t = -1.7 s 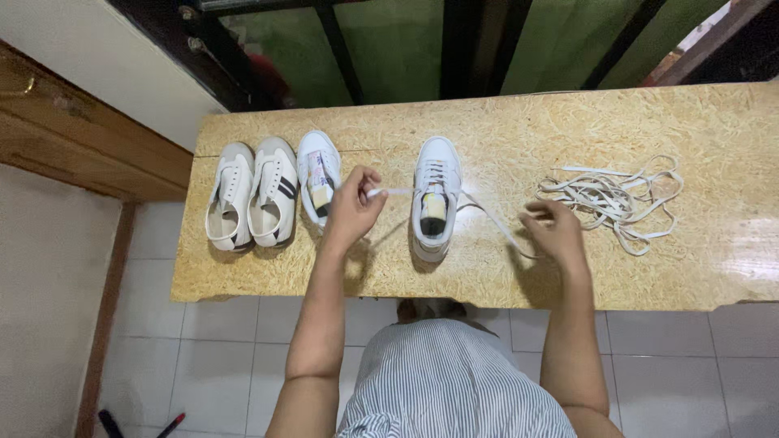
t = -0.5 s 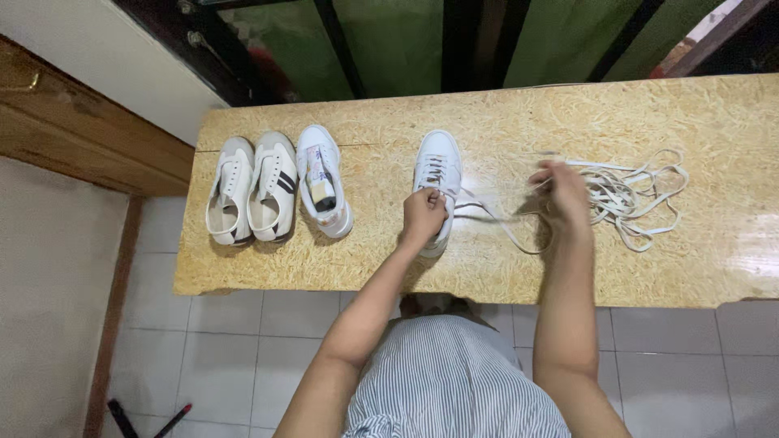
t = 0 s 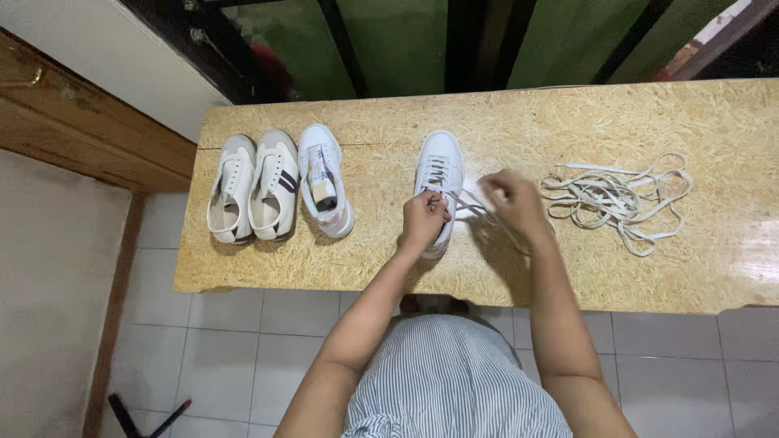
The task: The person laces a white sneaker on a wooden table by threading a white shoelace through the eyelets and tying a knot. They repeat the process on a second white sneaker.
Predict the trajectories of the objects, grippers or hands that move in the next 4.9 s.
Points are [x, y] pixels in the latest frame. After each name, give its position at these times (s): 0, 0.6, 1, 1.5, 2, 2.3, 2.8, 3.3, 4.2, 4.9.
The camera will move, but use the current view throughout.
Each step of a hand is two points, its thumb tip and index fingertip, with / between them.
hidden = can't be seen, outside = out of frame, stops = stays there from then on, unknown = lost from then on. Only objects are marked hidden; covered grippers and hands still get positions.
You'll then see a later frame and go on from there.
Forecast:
white sneaker: [438, 192] [437, 191] [438, 191] [434, 195] [420, 185] [415, 178] [429, 187] [431, 188] [436, 192] [436, 196]
white shoelace: [448, 191] [443, 188] [443, 187] [434, 187] [451, 193] [449, 192] [451, 186] [467, 197] [461, 190] [466, 185]
left hand: [446, 201]/[443, 200] [445, 200]/[445, 199] [434, 197]/[433, 194] [397, 209]/[389, 180] [419, 204]/[408, 184] [414, 201]/[405, 183] [439, 200]/[435, 180] [451, 191]/[452, 183] [423, 208]/[414, 193] [426, 214]/[415, 200]
right hand: [487, 187]/[482, 182] [453, 198]/[458, 193] [442, 206]/[448, 191] [439, 209]/[440, 196] [525, 212]/[521, 210] [505, 214]/[511, 201] [453, 209]/[457, 208] [454, 216]/[457, 212] [469, 214]/[463, 224] [533, 160]/[519, 163]

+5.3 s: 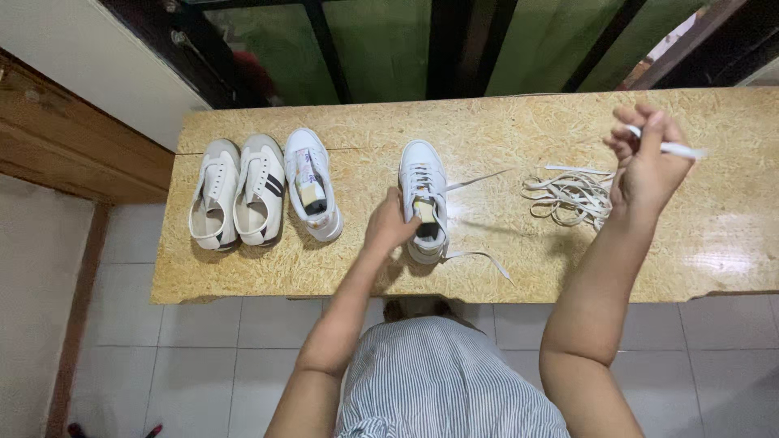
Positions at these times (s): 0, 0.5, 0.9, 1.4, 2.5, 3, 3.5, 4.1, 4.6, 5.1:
white shoelace: [463, 185] [427, 174] [396, 188] [396, 194] [424, 195] [421, 193] [447, 206] [441, 200] [427, 198] [421, 220]
left hand: [418, 214]/[399, 190] [409, 156]/[418, 152] [266, 141]/[275, 154] [279, 163]/[285, 160] [418, 204]/[419, 196] [421, 212]/[405, 204] [422, 210]/[416, 208] [436, 221]/[428, 217] [421, 224]/[424, 206] [385, 200]/[392, 201]
right hand: [657, 111]/[637, 108] [442, 160]/[438, 129] [423, 208]/[421, 201] [419, 203]/[419, 200] [425, 206]/[422, 204] [423, 206]/[429, 203] [613, 234]/[604, 232] [445, 219]/[450, 214] [431, 233]/[432, 235] [447, 239]/[452, 234]

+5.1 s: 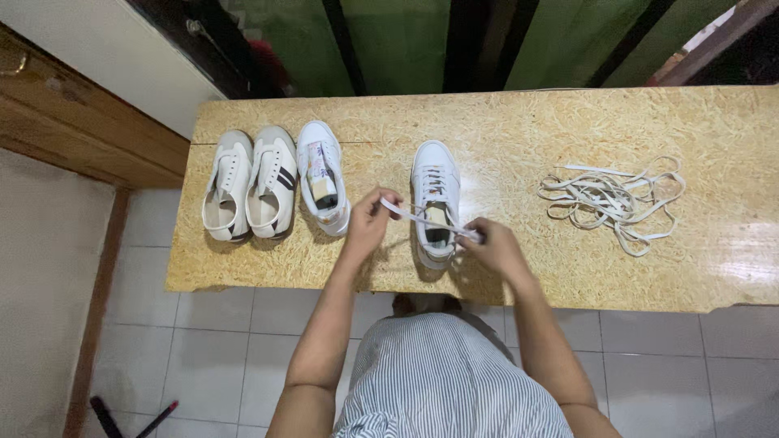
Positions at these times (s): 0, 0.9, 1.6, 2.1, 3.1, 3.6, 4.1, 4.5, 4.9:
white shoelace: [430, 219] [444, 176] [441, 190] [438, 185] [435, 192] [435, 199] [438, 202] [438, 199] [444, 184]
left hand: [393, 198]/[400, 199] [444, 184]/[454, 136] [439, 188]/[446, 173] [414, 163]/[420, 163] [363, 150]/[364, 154] [369, 189]/[365, 171] [424, 202]/[425, 196] [422, 188]/[417, 189] [440, 169]/[444, 166]
right hand: [455, 238]/[461, 233] [443, 188]/[439, 191] [449, 201]/[440, 192] [464, 186]/[458, 174] [473, 202]/[471, 204] [524, 200]/[533, 182] [462, 218]/[464, 210] [475, 195]/[472, 198] [459, 171]/[452, 164]

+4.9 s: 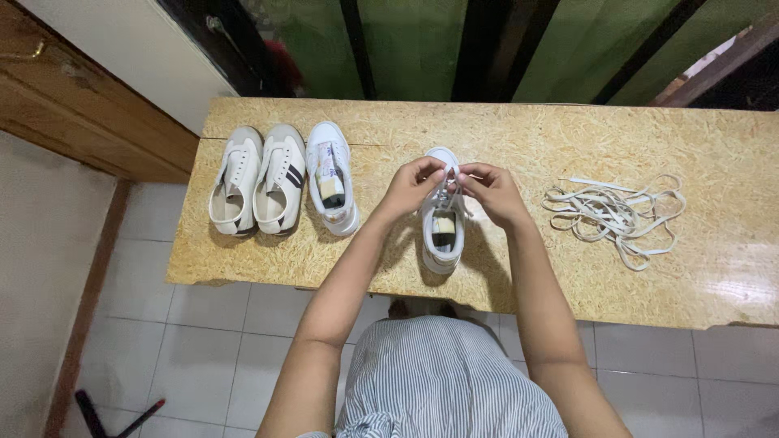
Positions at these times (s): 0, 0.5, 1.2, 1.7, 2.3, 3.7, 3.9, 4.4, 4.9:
white sneaker: [442, 211] [442, 211] [442, 211] [442, 211] [438, 208] [371, 161] stops
white sneaker: [331, 179] [331, 179] [331, 179] [331, 179] [331, 179] [403, 161] [482, 193] [479, 202] [487, 212]
white shoelace: [447, 190] [442, 183] [442, 187] [440, 196] [369, 152] stops
left hand: [444, 174]/[448, 171] [448, 181]/[441, 169] [442, 192]/[443, 180] [421, 179]/[424, 177] [365, 209]/[350, 190] [426, 256]/[423, 238] [473, 268]/[480, 248] [478, 273]/[481, 251] [450, 237]/[448, 226]
right hand: [462, 177]/[456, 171] [456, 182]/[451, 176] [453, 192]/[450, 183] [466, 195]/[466, 189] [457, 240]/[477, 218] [450, 220]/[461, 201] [484, 235]/[491, 225] [482, 246]/[487, 237] [680, 202]/[688, 194]

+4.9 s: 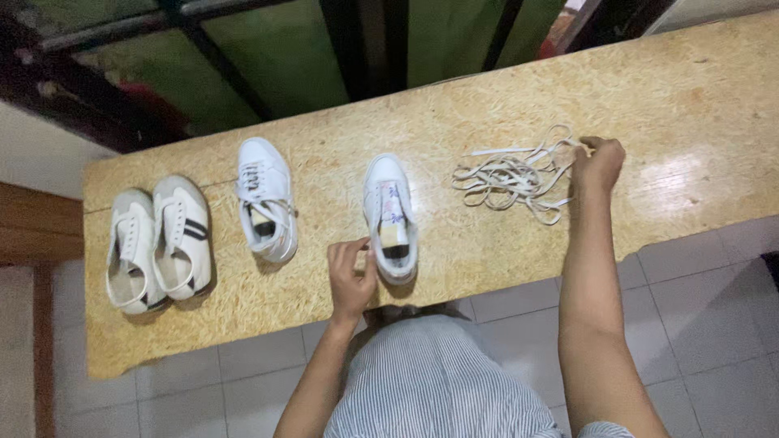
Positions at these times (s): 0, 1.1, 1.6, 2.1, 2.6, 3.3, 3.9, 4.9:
white shoelace: [565, 148] [489, 124] [354, 77] [357, 110] [399, 156] [392, 167] [381, 163] [389, 142]
tangled pile of white shoelaces: [511, 179] [511, 179] [511, 198] [529, 197] stops
left hand: [371, 252]/[367, 241] [490, 142]/[499, 150] [227, 55]/[273, 62] [36, 205]/[67, 185] [217, 150]/[241, 149] [353, 155]/[376, 147] [377, 168]/[373, 162] [378, 177]/[374, 173]
right hand: [579, 150]/[584, 140] [503, 117]/[500, 103] [514, 149]/[504, 155] [603, 58]/[590, 73] [635, 6]/[578, 38] [374, 207]/[371, 193] [383, 184]/[388, 182] [389, 197]/[392, 186]

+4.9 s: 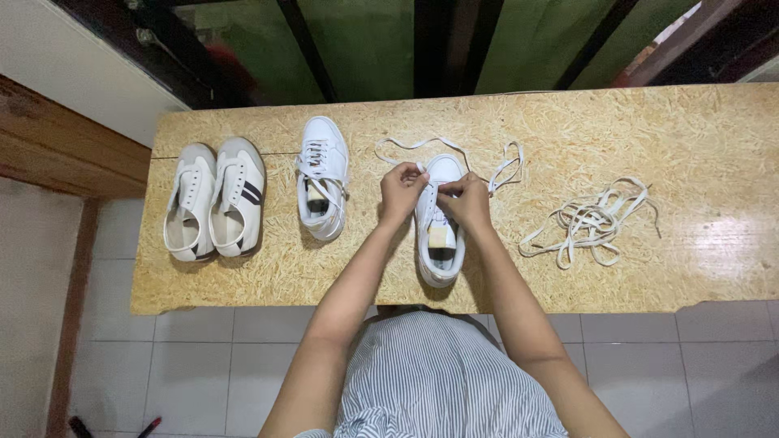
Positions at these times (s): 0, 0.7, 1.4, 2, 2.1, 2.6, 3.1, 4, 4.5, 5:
left hand: [427, 175]/[423, 170] [435, 205]/[415, 189] [440, 194]/[442, 189] [452, 194]/[446, 186] [452, 194]/[446, 186] [448, 191]/[442, 187] [433, 191]/[430, 190] [450, 206]/[447, 208] [442, 179]/[443, 178] [442, 179]/[443, 174]
right hand: [435, 198]/[440, 187] [442, 200]/[449, 200] [477, 252]/[486, 253] [462, 171]/[461, 174] [461, 174]/[460, 177] [453, 185]/[454, 186] [451, 207]/[456, 183] [471, 186]/[472, 177] [449, 185]/[450, 179] [449, 181]/[447, 178]

